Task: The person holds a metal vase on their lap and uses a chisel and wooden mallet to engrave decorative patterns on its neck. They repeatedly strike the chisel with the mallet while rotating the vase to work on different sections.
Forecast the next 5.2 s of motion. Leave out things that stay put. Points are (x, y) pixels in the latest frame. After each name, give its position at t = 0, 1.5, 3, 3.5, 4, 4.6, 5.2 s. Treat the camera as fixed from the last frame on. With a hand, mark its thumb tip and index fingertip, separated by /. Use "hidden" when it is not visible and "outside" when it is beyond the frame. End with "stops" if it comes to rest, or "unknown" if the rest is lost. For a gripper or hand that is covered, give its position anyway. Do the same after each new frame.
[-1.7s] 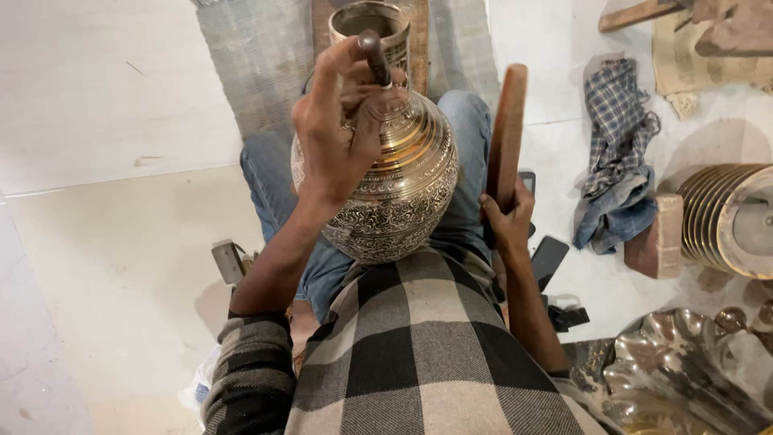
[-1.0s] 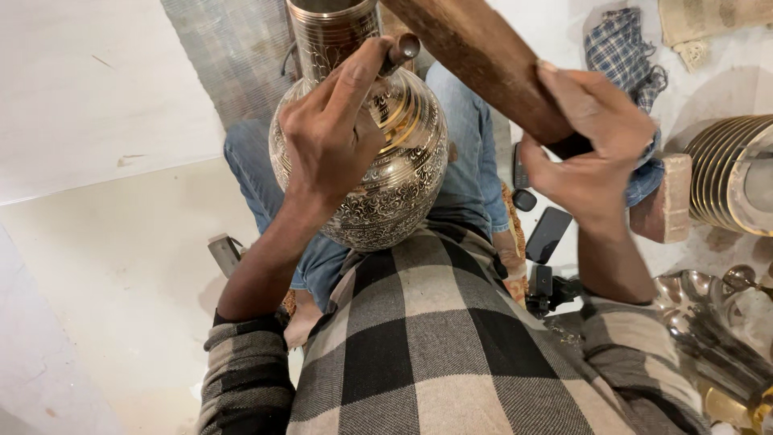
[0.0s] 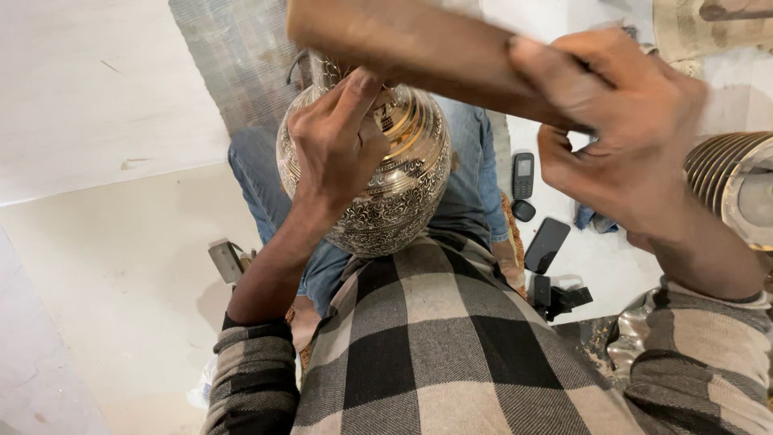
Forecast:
engraved metal vase: (374, 155) (374, 155) (374, 155) (374, 155) (362, 155) (339, 162) (339, 162)
metal chisel: (386, 85) (373, 79) (374, 80) (365, 91) (340, 87) (334, 104) (324, 88)
wooden mallet stick: (447, 54) (446, 51) (480, 49) (404, 60) (505, 128) (309, 48) (422, 41)
left hand: (359, 98)/(379, 53) (349, 97)/(361, 57) (346, 102)/(353, 65) (348, 95)/(350, 61) (330, 94)/(336, 65) (310, 107)/(325, 82) (308, 90)/(318, 73)
right hand: (548, 123)/(550, 42) (521, 111)/(490, 53) (504, 102)/(494, 14) (533, 96)/(506, 55) (470, 181)/(478, 165) (482, 115)/(492, 69) (444, 140)/(471, 109)

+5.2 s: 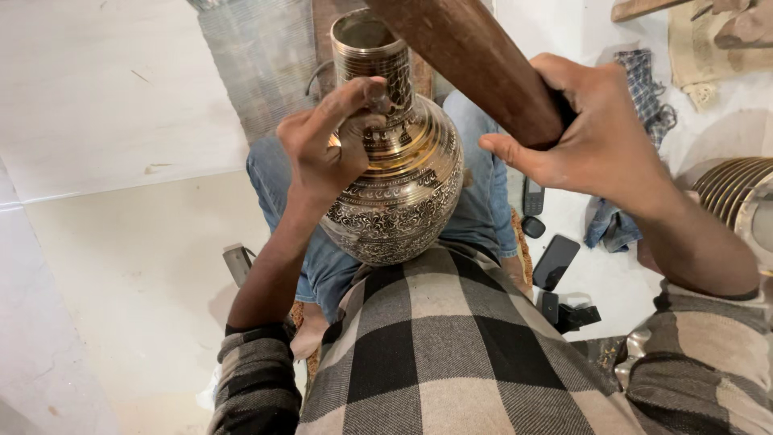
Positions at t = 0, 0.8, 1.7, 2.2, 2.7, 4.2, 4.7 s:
metal chisel: (373, 99) hidden (401, 80) (401, 83) (398, 85) (397, 83) (406, 91)
wooden mallet stick: (471, 58) (355, 51) (469, 28) (382, 34) (372, 34) (373, 36) (396, 47)
left hand: (358, 101)/(370, 86) (374, 106)/(388, 80) (374, 88)/(395, 54) (375, 91)/(394, 61) (369, 94)/(393, 63) (370, 90)/(388, 60) (378, 99)/(398, 73)
right hand: (488, 148)/(514, 120) (502, 116)/(519, 78) (509, 113)/(521, 44) (536, 79)/(549, 40) (514, 93)/(528, 62) (529, 89)/(540, 49) (543, 94)/(554, 56)

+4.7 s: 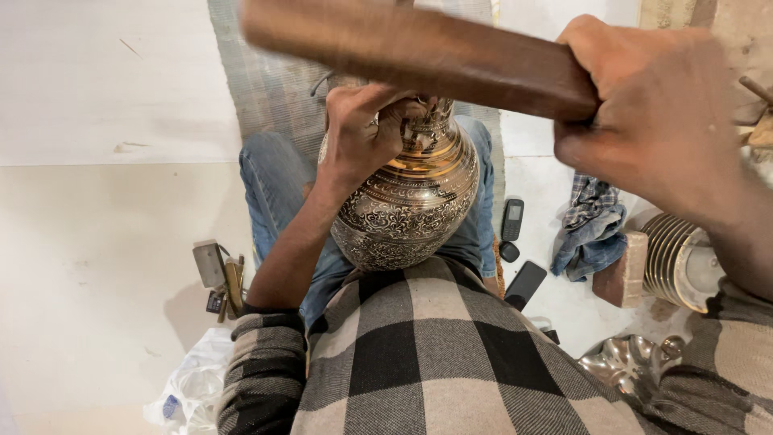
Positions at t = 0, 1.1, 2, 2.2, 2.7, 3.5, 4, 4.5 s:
engraved metal vase: (405, 173) (405, 173) (405, 173) (387, 168) (376, 184) (449, 144) stops
metal chisel: (422, 100) (440, 106) (478, 282) (452, 233) (380, 98) hidden hidden hidden
wooden mallet stick: (429, 54) (457, 65) (518, 135) (493, 145) (458, 160) (408, 107) (384, 81) (353, 53)
left hand: (392, 104)/(419, 81) (420, 108)/(442, 80) (432, 269)/(487, 265) (429, 249)/(474, 245) (374, 107)/(372, 82) (349, 137)/(363, 111) (350, 124)/(367, 98) (350, 125)/(362, 103)
right hand: (557, 117)/(574, 84) (570, 118)/(588, 85) (455, 236)/(459, 224) (448, 240)/(453, 227) (438, 219)/(456, 210) (547, 150)/(559, 125) (534, 142)/(548, 119) (527, 128)/(544, 92)

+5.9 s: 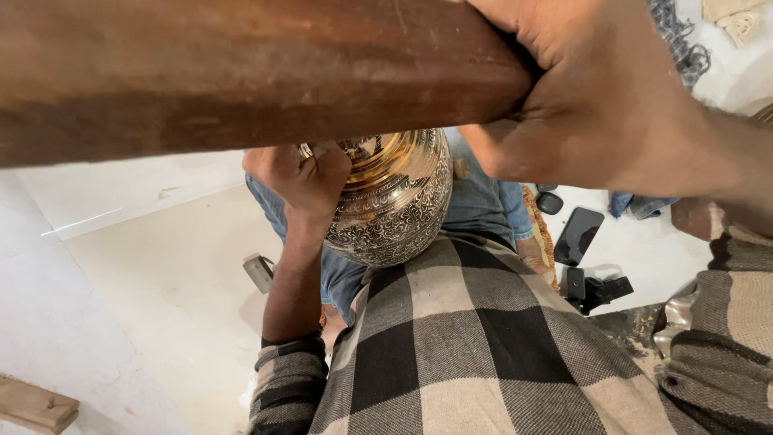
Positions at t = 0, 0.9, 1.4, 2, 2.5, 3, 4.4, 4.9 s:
metal chisel: hidden hidden hidden (319, 80) (331, 79) (343, 78) hidden (330, 59)
wooden mallet stick: (266, 75) (250, 43) (235, 60) (262, 11) (230, 42) outside (231, 21) outside
left hand: (312, 137)/(312, 111) (315, 110)/(314, 86) (309, 116)/(310, 77) (309, 119)/(313, 74) (308, 120)/(317, 84) (314, 114)/(320, 55) (310, 100)/(308, 48) (308, 107)/(312, 52)
right hand: (466, 103)/(454, 65) (465, 99)/(459, 42) (459, 64)/(461, 8) (449, 68)/(458, 22) (442, 67)/(446, 27) (480, 62)/(474, 12) (480, 39)/outside (502, 10)/outside

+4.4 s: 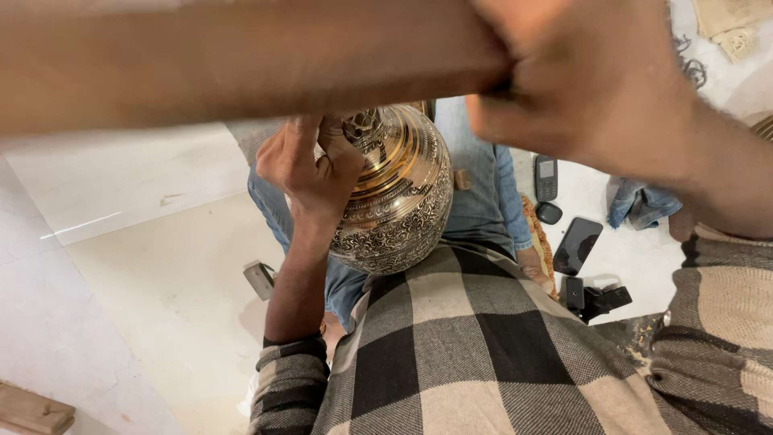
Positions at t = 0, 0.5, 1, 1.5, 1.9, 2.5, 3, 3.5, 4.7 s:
metal chisel: hidden (338, 88) (340, 84) (304, 52) (365, 61) (357, 73) hidden hidden (352, 73)
wooden mallet stick: (254, 60) (386, 22) (302, 19) (529, 49) (537, 44) (424, 35) (287, 42) (307, 56) (295, 12)
left hand: (319, 122)/(319, 77) (317, 129)/(323, 83) (318, 115)/(319, 75) (319, 66)/(287, 27) (326, 71)/(339, 41) (335, 87)/(336, 55) (344, 84)/(327, 64) (336, 86)/(326, 57) (341, 84)/(330, 51)
right hand: (472, 76)/(480, 43) (492, 51)/(494, 41) (447, 77)/(458, 43) (486, 131)/(507, 103) (504, 150)/(523, 121) (498, 130)/(503, 55) (541, 117)/(517, 44) (492, 100)/(489, 28) (497, 65)/(498, 2)

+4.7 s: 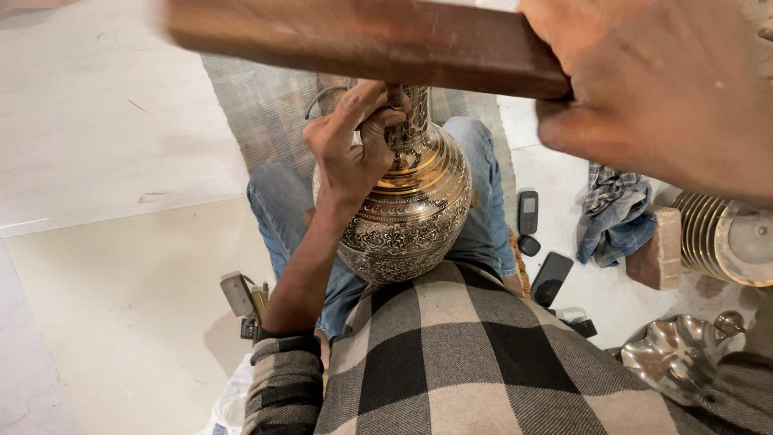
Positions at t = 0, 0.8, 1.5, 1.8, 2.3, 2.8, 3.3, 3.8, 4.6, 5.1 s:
metal chisel: (395, 98) (402, 91) (405, 92) (385, 71) (414, 85) (414, 85) (414, 85) (414, 85) (413, 85) (418, 75)
wooden mallet stick: (374, 39) (467, 34) (444, 33) (510, 52) (545, 51) (475, 46) (436, 38) (438, 43) (419, 38) (439, 19)
left hand: (379, 106)/(383, 76) (376, 107)/(390, 78) (378, 111)/(390, 86) (384, 81)/(378, 52) (379, 95)/(402, 67) (370, 104)/(401, 67) (379, 94)/(408, 65) (376, 89)/(402, 56) (384, 87)/(408, 58) (383, 87)/(407, 57)
right hand: (533, 104)/(543, 57) (523, 103)/(540, 77) (526, 112)/(542, 66) (478, 127)/(498, 99) (507, 121)/(530, 101) (529, 117)/(554, 81) (547, 94)/(563, 61) (565, 114)/(582, 85) (546, 78)/(558, 50) (546, 76)/(563, 46)

